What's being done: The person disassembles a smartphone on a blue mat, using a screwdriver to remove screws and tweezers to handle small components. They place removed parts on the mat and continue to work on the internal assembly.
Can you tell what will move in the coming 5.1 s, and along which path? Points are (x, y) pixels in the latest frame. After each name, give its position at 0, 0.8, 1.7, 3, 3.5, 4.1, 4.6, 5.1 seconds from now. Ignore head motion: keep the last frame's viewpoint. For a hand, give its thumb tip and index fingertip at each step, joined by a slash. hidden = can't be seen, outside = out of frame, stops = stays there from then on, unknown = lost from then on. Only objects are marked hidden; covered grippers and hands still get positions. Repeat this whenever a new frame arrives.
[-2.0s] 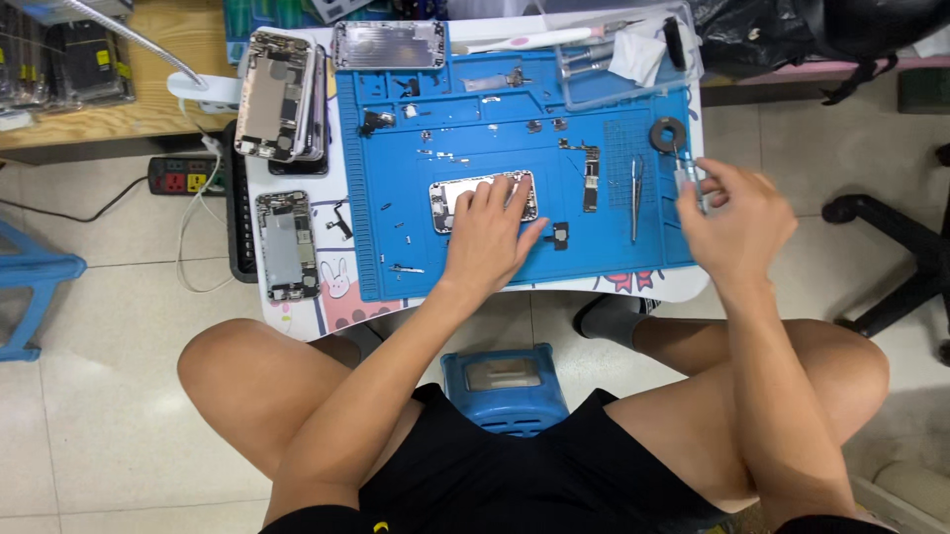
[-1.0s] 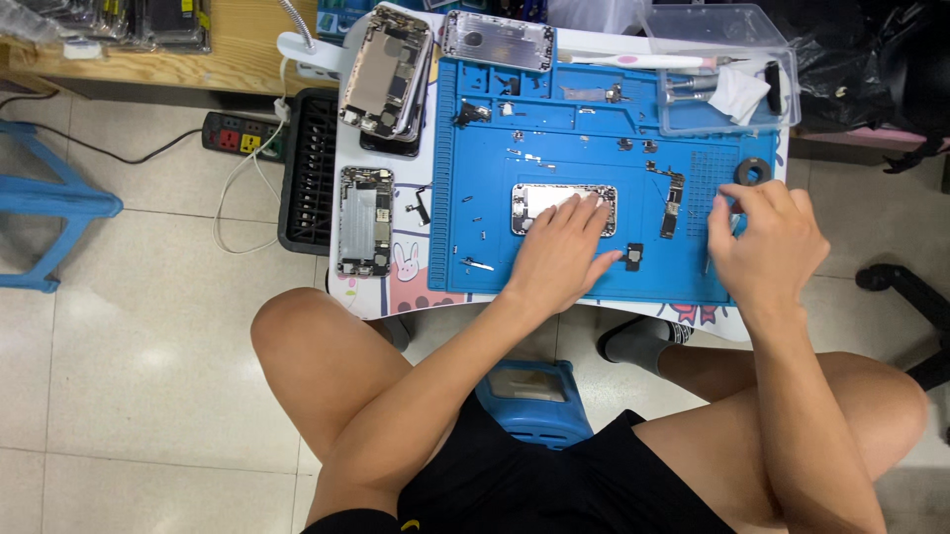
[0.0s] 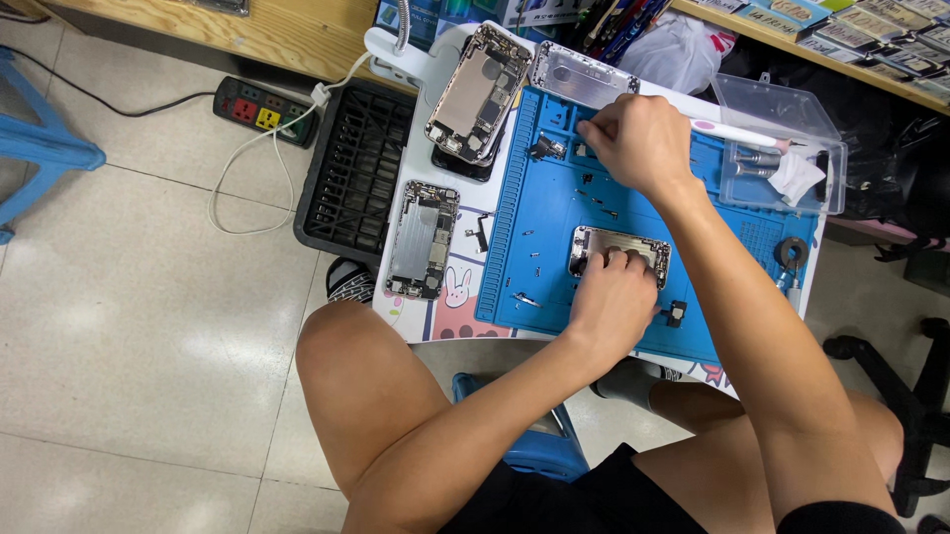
small black phone component: hidden hidden (599, 117) (688, 215) (693, 256) (684, 252) (687, 251) (677, 257)
left hand: (655, 306)/(641, 280) (636, 299)/(638, 282) (666, 315)/(639, 281) (662, 314)/(640, 280) (679, 282)/(676, 256) (675, 249)/(674, 238) (665, 254)/(677, 247) (663, 256)/(683, 227)
right hand: (585, 123)/(604, 146) (594, 118)/(595, 118) (608, 117)/(603, 110) (701, 215)/(702, 214) (709, 261)/(704, 249) (688, 269)/(686, 255) (704, 259)/(701, 244) (685, 260)/(676, 249)

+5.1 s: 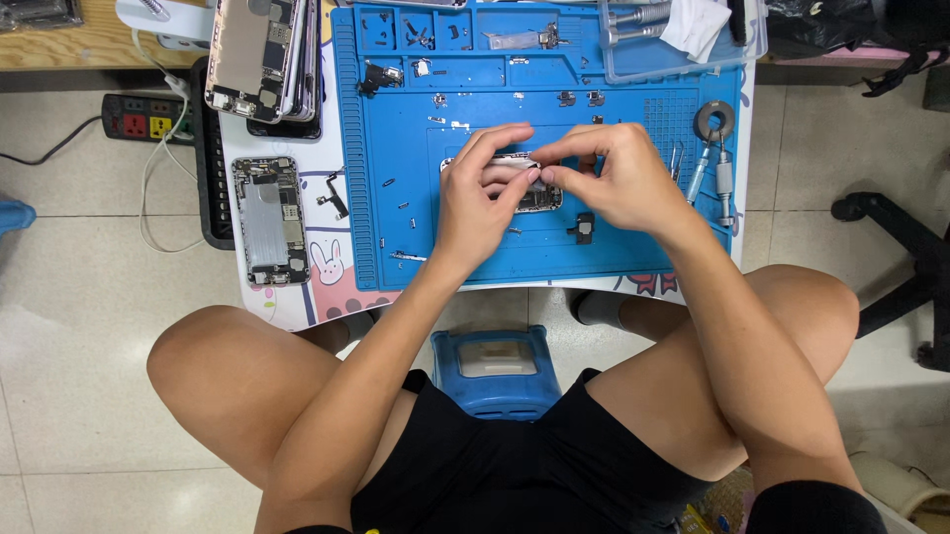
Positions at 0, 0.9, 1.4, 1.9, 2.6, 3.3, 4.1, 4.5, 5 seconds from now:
left hand: (526, 170)/(532, 131) (533, 180)/(560, 148) (524, 199)/(526, 184) (520, 210)/(523, 199) (524, 208)/(534, 193) (526, 205)/(539, 191) (524, 205)/(539, 177) stops
right hand: (546, 169)/(529, 159) (551, 178)/(545, 183) (566, 165)/(559, 161) (561, 169)/(553, 163) (553, 172)/(547, 172) (565, 162)/(561, 166) (555, 163)/(551, 157) (552, 162)/(552, 157) (546, 165)/(553, 156)

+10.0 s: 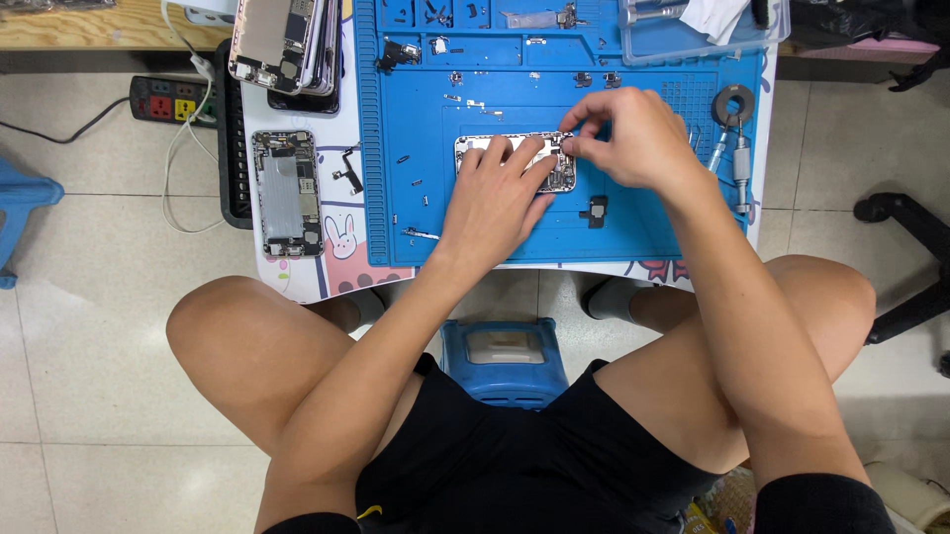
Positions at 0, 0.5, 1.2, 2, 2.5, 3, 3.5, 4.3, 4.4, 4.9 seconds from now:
curved metal tweezers: (687, 143) (687, 143) (687, 143) (687, 143) (687, 143) (701, 111) (536, 89) (476, 99) (476, 99) (485, 99)
left hand: (550, 196)/(551, 157) (551, 195)/(549, 155) (545, 195)/(549, 169) (545, 198)/(551, 167) (534, 187)/(538, 161) (542, 201)/(546, 171) (418, 115)/(410, 89) (446, 134)/(433, 105) stops
right hand: (566, 143)/(565, 133) (563, 141)/(565, 135) (582, 137)/(574, 128) (716, 121)/(715, 127) (676, 149)/(697, 163) (692, 116)/(708, 128) (544, 94)/(531, 84) (485, 100)/(481, 97) (486, 98)/(482, 97) (494, 99)/(488, 95)

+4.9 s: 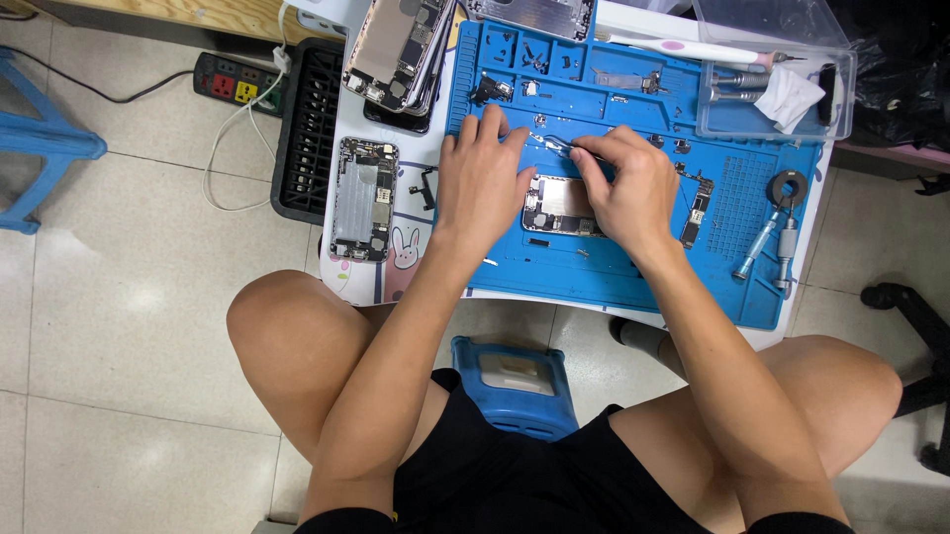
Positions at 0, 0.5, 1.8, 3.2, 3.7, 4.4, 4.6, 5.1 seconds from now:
curved metal tweezers: (576, 148) (582, 153) (666, 199) (763, 208) (680, 191) (670, 201) stops
left hand: (528, 171)/(520, 136) (538, 169)/(527, 142) (595, 179)/(605, 168) (620, 219)/(641, 195) (611, 237)/(611, 206) stops
right hand: (579, 148)/(574, 144) (584, 144)/(572, 141) (654, 182)/(640, 183) (682, 202)/(693, 179) (631, 202)/(633, 182) stops

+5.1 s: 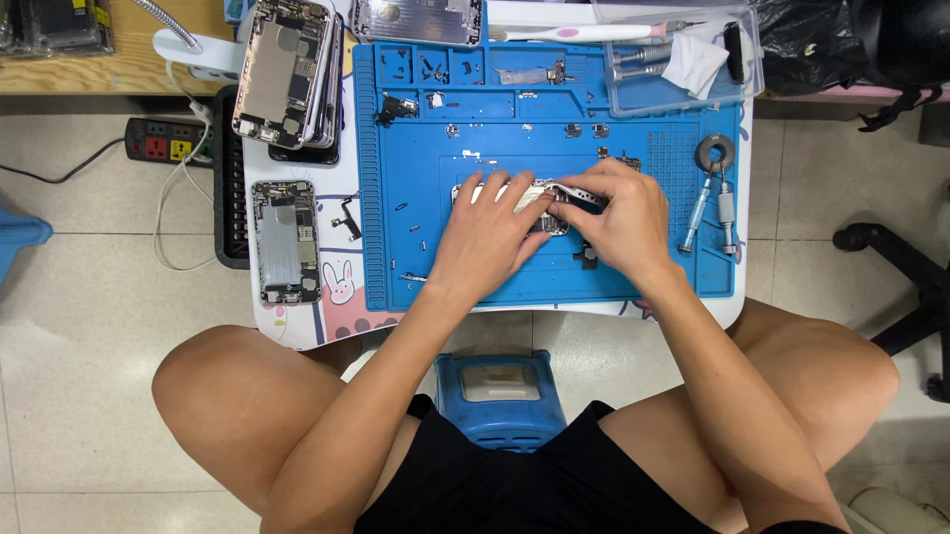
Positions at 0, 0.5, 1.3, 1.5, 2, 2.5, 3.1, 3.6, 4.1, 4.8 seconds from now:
right hand: (557, 204)/(560, 182) (557, 203)/(564, 189) (564, 198)/(561, 189) (565, 199)/(562, 192) (571, 195)/(565, 192) (577, 210)/(566, 202) (570, 210)/(560, 201) (571, 212)/(559, 203) (576, 206)/(561, 195) (582, 192)/(571, 181)

